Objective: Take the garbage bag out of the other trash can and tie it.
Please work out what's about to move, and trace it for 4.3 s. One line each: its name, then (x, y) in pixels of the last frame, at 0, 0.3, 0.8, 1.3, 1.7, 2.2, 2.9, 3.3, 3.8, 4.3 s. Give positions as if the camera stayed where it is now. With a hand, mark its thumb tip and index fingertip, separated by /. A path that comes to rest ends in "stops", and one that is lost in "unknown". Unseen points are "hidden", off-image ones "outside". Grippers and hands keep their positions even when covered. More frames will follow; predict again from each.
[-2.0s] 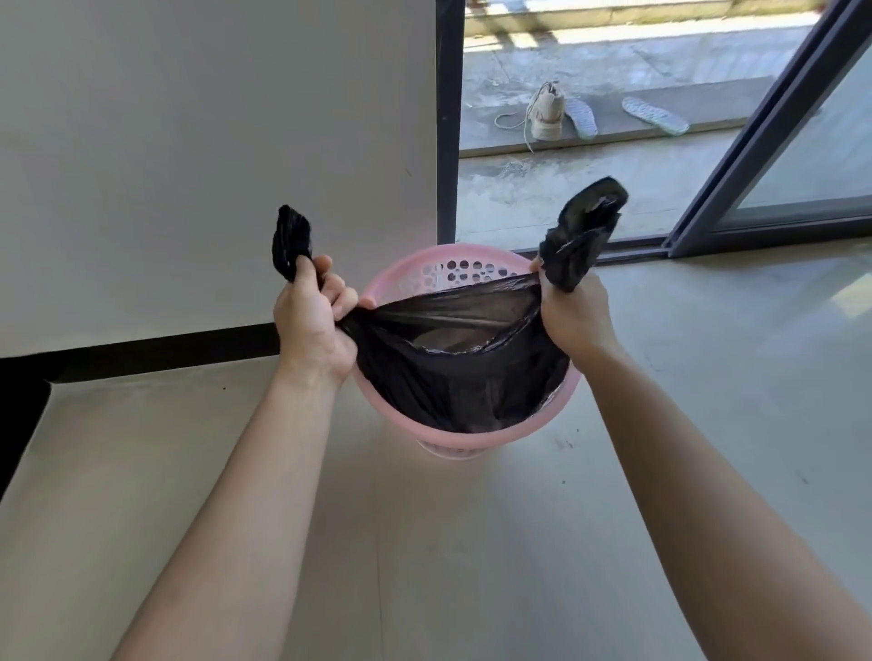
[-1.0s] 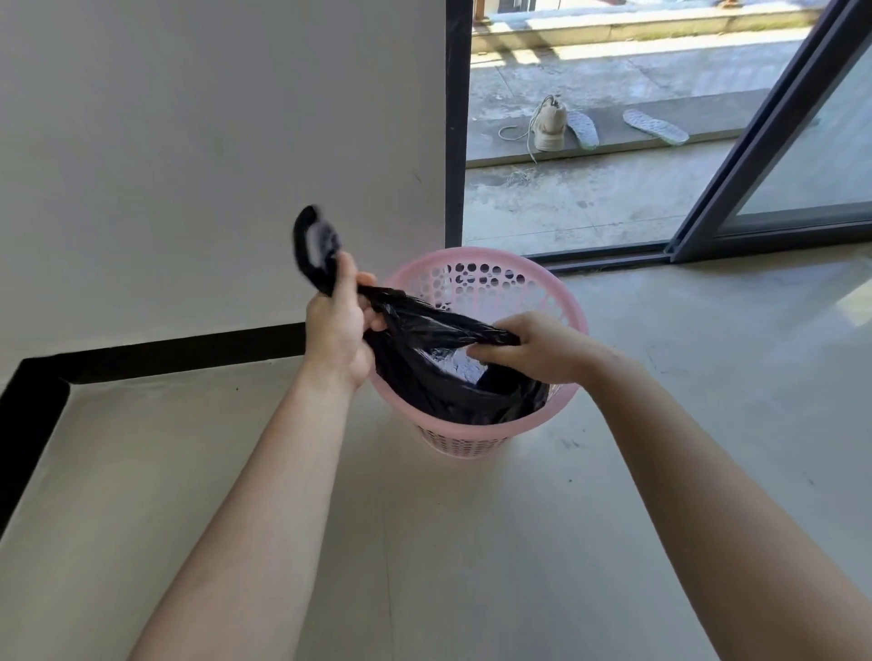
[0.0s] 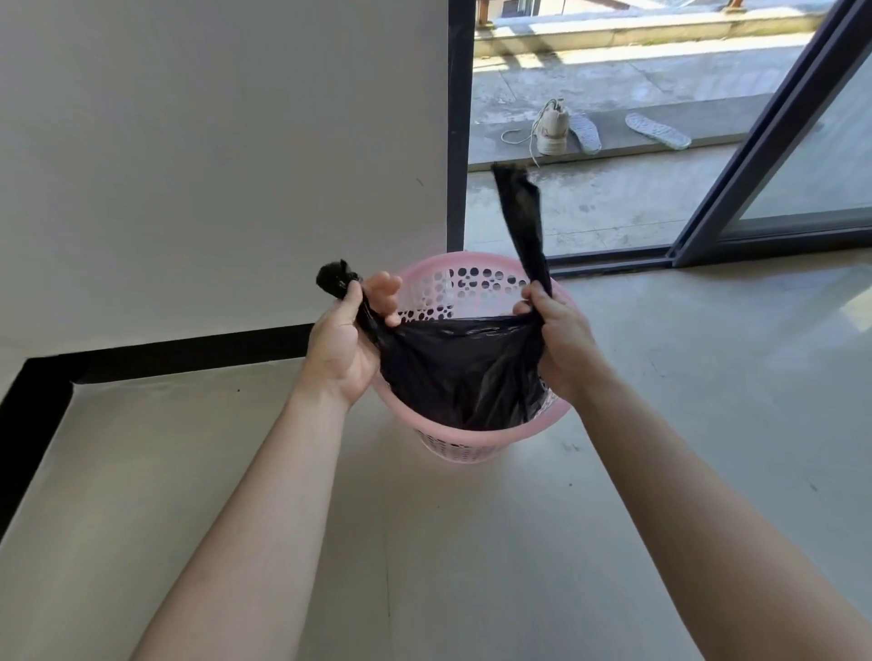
filled black garbage bag: (461, 372) (464, 386) (458, 390) (467, 390) (476, 386) (457, 380) (456, 377) (454, 383) (460, 377) (465, 377)
left hand: (359, 282)/(387, 280) (382, 283)/(399, 293) (441, 348)/(441, 331) (443, 314)/(451, 337) (455, 299)/(460, 333) (412, 307)/(415, 296) (421, 311)/(418, 301) (407, 302)/(388, 295) (417, 314)/(391, 315) (395, 294)/(426, 287)
right hand: (525, 284)/(519, 295) (508, 310)/(495, 330) (460, 325)/(469, 347) (502, 336)/(479, 325) (496, 251)/(491, 267) (482, 358)/(480, 364) (471, 301)/(463, 304) (457, 354)/(456, 373) (470, 304)/(468, 305) (529, 285)/(530, 283)

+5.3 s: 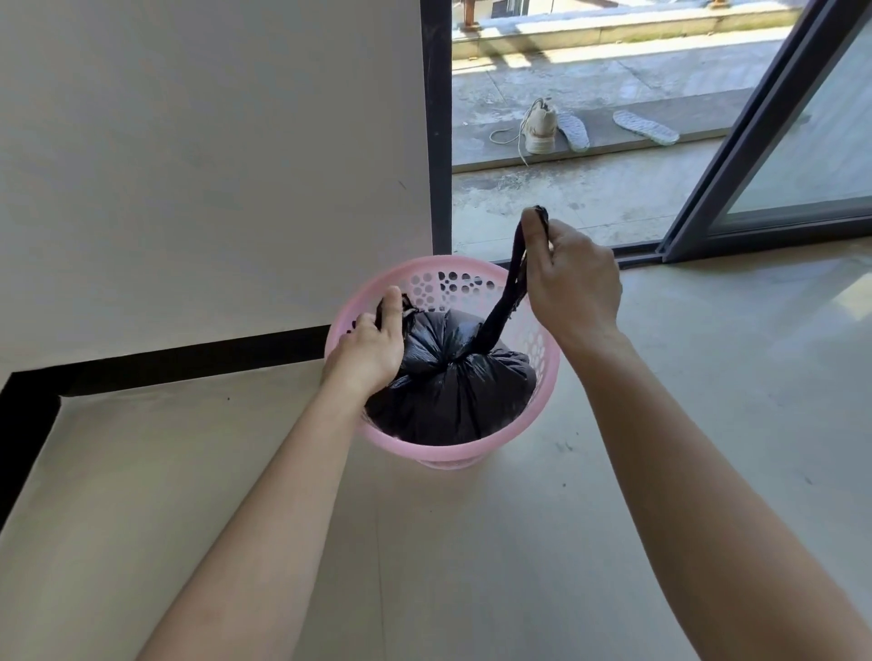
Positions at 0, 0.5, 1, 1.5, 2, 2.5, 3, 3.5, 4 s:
filled black garbage bag: (450, 382) (451, 381) (437, 378) (440, 380) (434, 384) (423, 390) (431, 389) (432, 388) (438, 390)
left hand: (397, 292)/(371, 317) (410, 373)/(405, 356) (413, 332)/(390, 321) (415, 288)/(426, 296) (388, 308)/(398, 322) (418, 343)/(418, 331) (403, 327)/(384, 340) (405, 316)/(396, 337) (395, 314)/(405, 322)
right hand: (533, 210)/(538, 262) (492, 334)/(501, 329) (470, 304)/(468, 317) (444, 306)/(443, 317) (451, 301)/(449, 316) (423, 326)/(424, 324) (425, 330)/(424, 335) (459, 253)/(433, 272) (509, 236)/(511, 257)

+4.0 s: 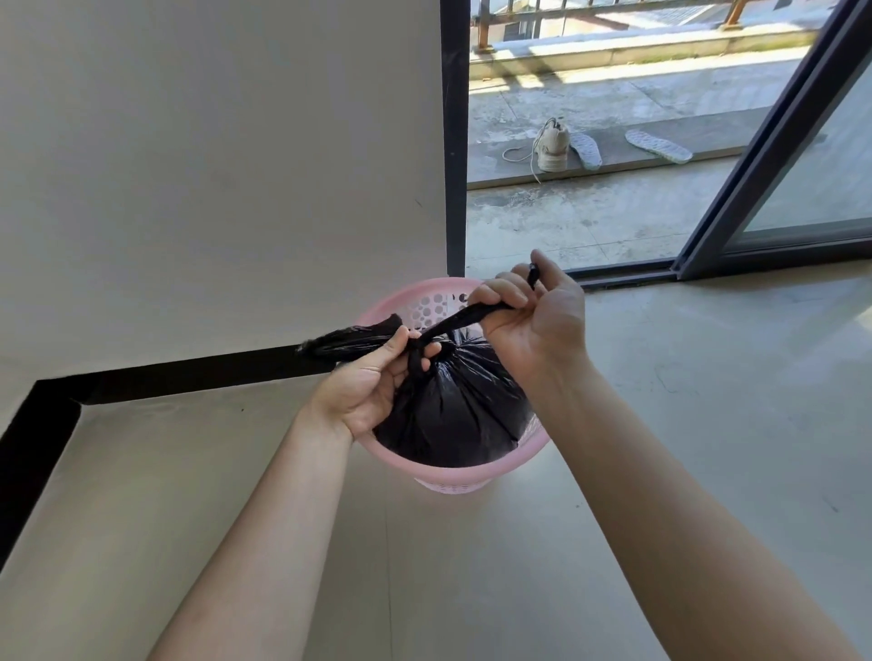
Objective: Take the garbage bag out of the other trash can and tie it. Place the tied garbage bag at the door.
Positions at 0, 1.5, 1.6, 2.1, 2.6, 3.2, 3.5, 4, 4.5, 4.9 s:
filled black garbage bag: (452, 406) (440, 403) (441, 403) (439, 407) (446, 407) (447, 393) (443, 400) (447, 392) (438, 279) hidden
left hand: (410, 330)/(420, 338) (390, 327)/(382, 322) (383, 320)/(374, 318) (400, 326)/(398, 310) (399, 344)/(387, 334) (364, 293)/(385, 301) (351, 317)/(350, 321) (388, 296)/(360, 243) (373, 189)/(385, 193) unknown
right hand: (525, 255)/(527, 276) (436, 349)/(431, 349) (437, 345)/(428, 341) (423, 357)/(405, 345) (429, 348)/(423, 335) (452, 316)/(446, 309) (494, 335)/(492, 336) (482, 318)/(476, 320) (476, 176)/(458, 139) unknown

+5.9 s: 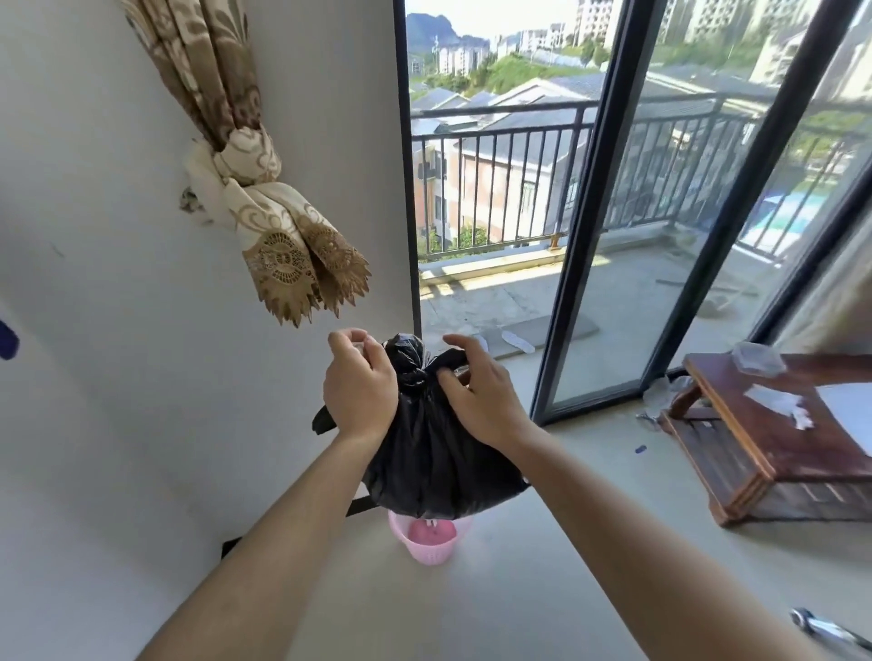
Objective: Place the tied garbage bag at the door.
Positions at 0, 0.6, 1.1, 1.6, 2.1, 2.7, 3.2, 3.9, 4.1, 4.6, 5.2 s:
filled black garbage bag: (436, 443) outside hidden hidden hidden hidden hidden hidden hidden hidden hidden
left hand: (365, 337)/(358, 339) (854, 558)/(819, 533) unknown
right hand: (443, 371)/(442, 339) outside unknown

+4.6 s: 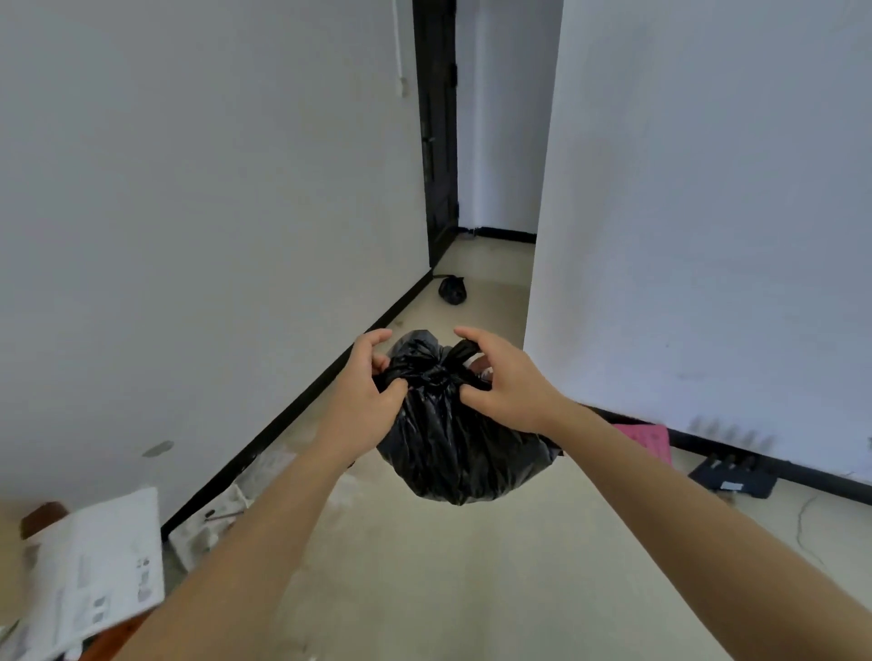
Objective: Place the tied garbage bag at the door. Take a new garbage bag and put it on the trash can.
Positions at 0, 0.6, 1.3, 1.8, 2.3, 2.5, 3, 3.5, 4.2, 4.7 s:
filled black garbage bag: (452, 428) (472, 255) (443, 195) (448, 196) (438, 234) (436, 261) (429, 292) (430, 294) (430, 294) hidden
left hand: (405, 376)/(396, 331) (454, 212)/(455, 192) (428, 164)/(428, 151) (436, 169)/(437, 164) (430, 213)/(431, 213) (430, 242)/(430, 243) (423, 275)/(423, 276) (419, 217)/(413, 219) (355, 141)/(343, 132) (359, 176)/(350, 168)
right hand: (459, 384)/(456, 325) (479, 219)/(482, 196) (445, 170)/(445, 157) (450, 173)/(452, 166) (445, 213)/(446, 216) (444, 243)/(445, 245) (437, 276)/(437, 279) (433, 220)/(433, 219) (356, 143)/(348, 135) (327, 193)/(304, 182)

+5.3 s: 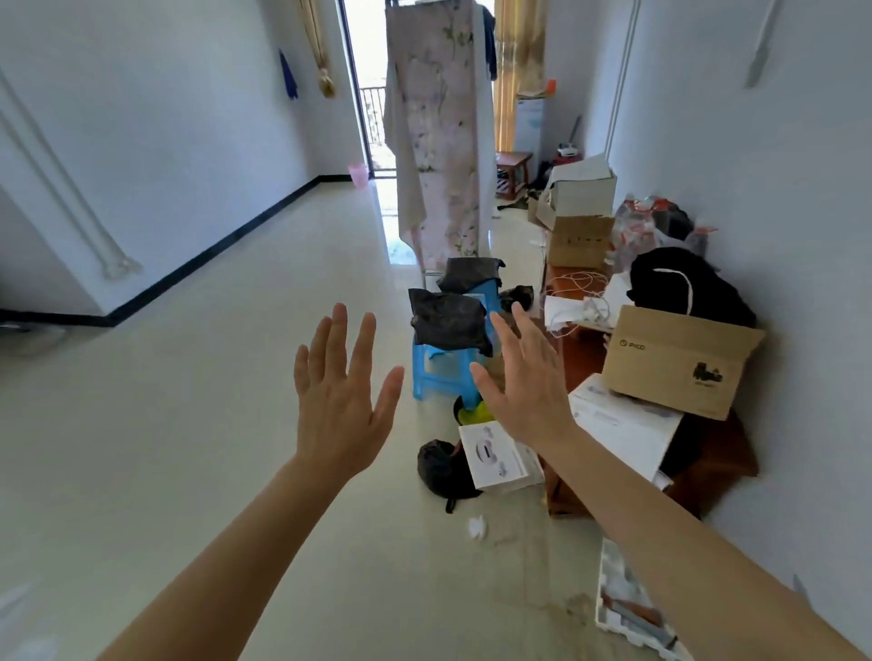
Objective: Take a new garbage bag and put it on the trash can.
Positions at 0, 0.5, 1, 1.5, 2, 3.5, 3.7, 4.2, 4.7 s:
empty black garbage bag: (450, 320) (450, 320) (450, 320) (450, 320) (450, 320) (354, 217) (322, 203) (312, 198) (308, 167)
left hand: (393, 369)/(366, 317) (339, 261)/(326, 237) (389, 207)/(385, 193) (421, 221)/(423, 213) (450, 274)/(461, 271) (330, 212)/(332, 213) (304, 198)/(306, 199) (304, 191)/(312, 191) (296, 152)/(298, 151)
right hand: (475, 363)/(495, 315) (391, 268)/(401, 241) (425, 224)/(436, 209) (454, 239)/(467, 229) (465, 289)/(479, 286) (368, 218)/(366, 212) (338, 195)/(332, 193) (331, 178)/(327, 174) (315, 152)/(317, 158)

